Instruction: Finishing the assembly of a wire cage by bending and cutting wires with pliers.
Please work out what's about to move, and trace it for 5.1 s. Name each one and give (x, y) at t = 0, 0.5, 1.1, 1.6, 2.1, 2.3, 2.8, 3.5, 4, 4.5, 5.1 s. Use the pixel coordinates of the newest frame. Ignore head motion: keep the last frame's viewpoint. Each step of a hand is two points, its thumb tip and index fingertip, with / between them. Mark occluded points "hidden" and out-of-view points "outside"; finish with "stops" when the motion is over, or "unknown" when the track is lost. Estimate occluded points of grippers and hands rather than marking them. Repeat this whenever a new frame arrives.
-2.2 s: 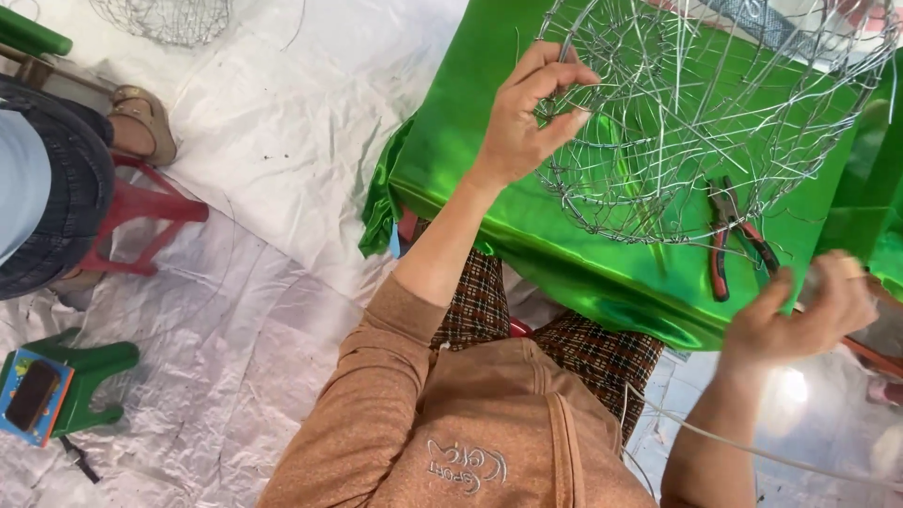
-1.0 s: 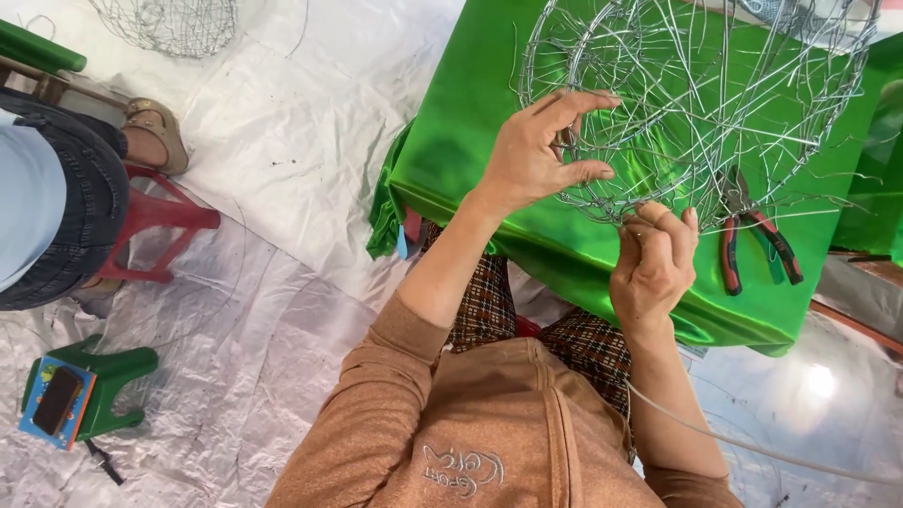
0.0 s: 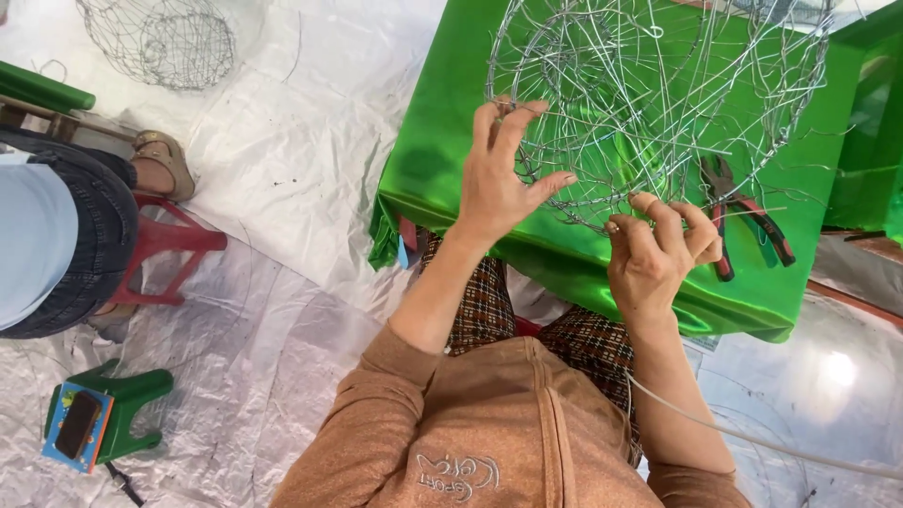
large round wire cage: (652, 96) (657, 85) (655, 105) (667, 119) (665, 123) (669, 120) (674, 121) (672, 124) (671, 126) stops
left hand: (577, 179)/(540, 110) (553, 83)/(543, 7) (590, 51)/(577, 5) (606, 48)/(569, 32) (598, 204)/(565, 141) (594, 230)/(567, 170) (595, 216)/(565, 213) (582, 217)/(574, 179) (580, 205)/(583, 159) (571, 196)/(576, 174) (587, 224)/(595, 184)
right hand: (614, 209)/(618, 227) (614, 217)/(621, 227) (621, 253)/(623, 272) (625, 269)/(618, 273) (628, 279)/(620, 275) (646, 273)/(636, 272) (616, 274)/(611, 275) (599, 270)/(596, 267) (604, 264)/(596, 265) (597, 255)/(594, 255) (588, 268)/(603, 245)

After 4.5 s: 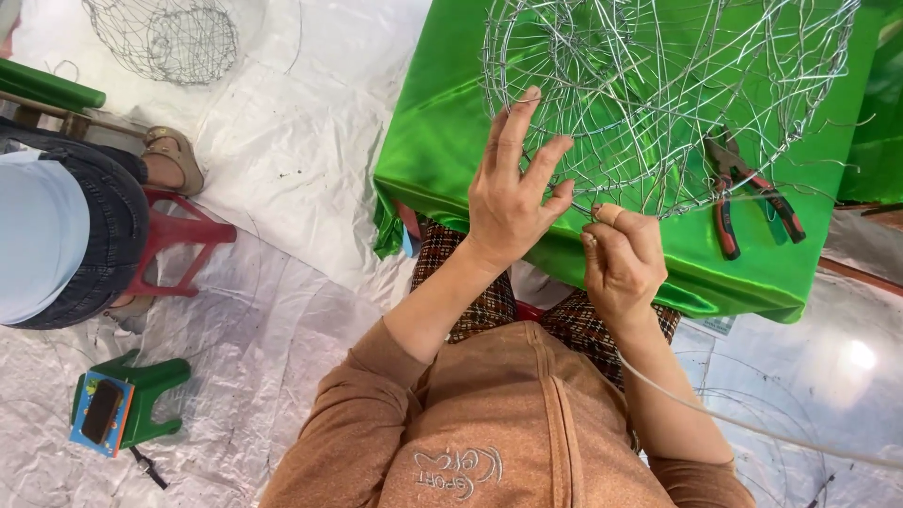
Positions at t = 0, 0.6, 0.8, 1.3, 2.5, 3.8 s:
large round wire cage: (660, 85) (660, 91) (653, 85) (664, 83) (654, 103) (646, 101)
red and black pliers: (738, 188) (738, 188) (738, 188) (743, 177) (614, 305) (641, 270)
left hand: (564, 168)/(566, 143) (583, 198)/(587, 154) (581, 173)/(559, 123) (593, 174)/(583, 154) (614, 191)/(612, 166) (623, 212)/(638, 209)
right hand: (590, 228)/(588, 228) (585, 244)/(599, 219) (710, 235)/(699, 234) (717, 213)/(735, 212) (593, 381)/(586, 327) (603, 299)/(612, 298)

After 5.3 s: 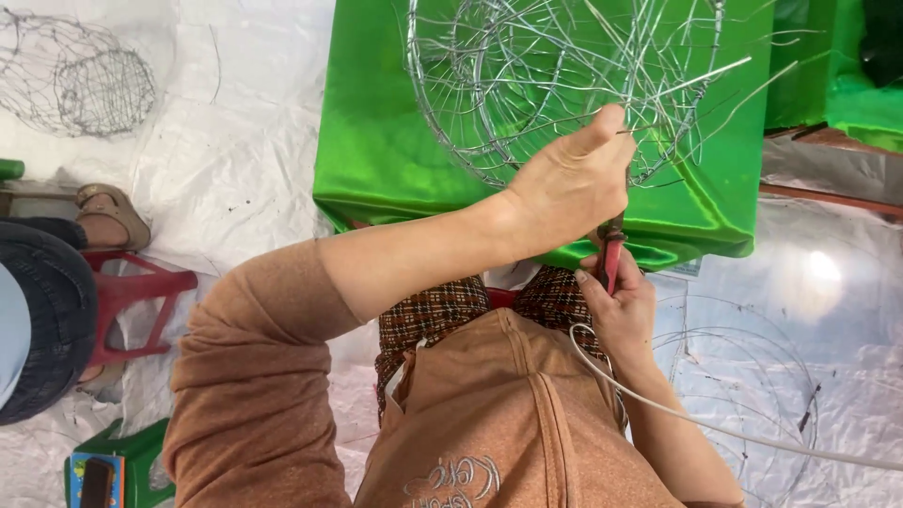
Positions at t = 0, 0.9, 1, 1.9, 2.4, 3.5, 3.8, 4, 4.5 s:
large round wire cage: (564, 68) (564, 72) (562, 74) (552, 87) (555, 83) stops
left hand: (590, 171)/(572, 187) (611, 155)/(608, 162) (618, 154)/(612, 161) (617, 164)/(613, 164) (614, 160)/(611, 161) (611, 172)/(609, 170) stops
right hand: (581, 275)/(586, 266) (587, 296)/(594, 275) (591, 293)/(597, 277) (590, 299)/(594, 279) (589, 286)/(593, 276) (602, 295)/(596, 275) (596, 293)/(593, 273) (594, 288)/(593, 272) (595, 279)/(596, 274)

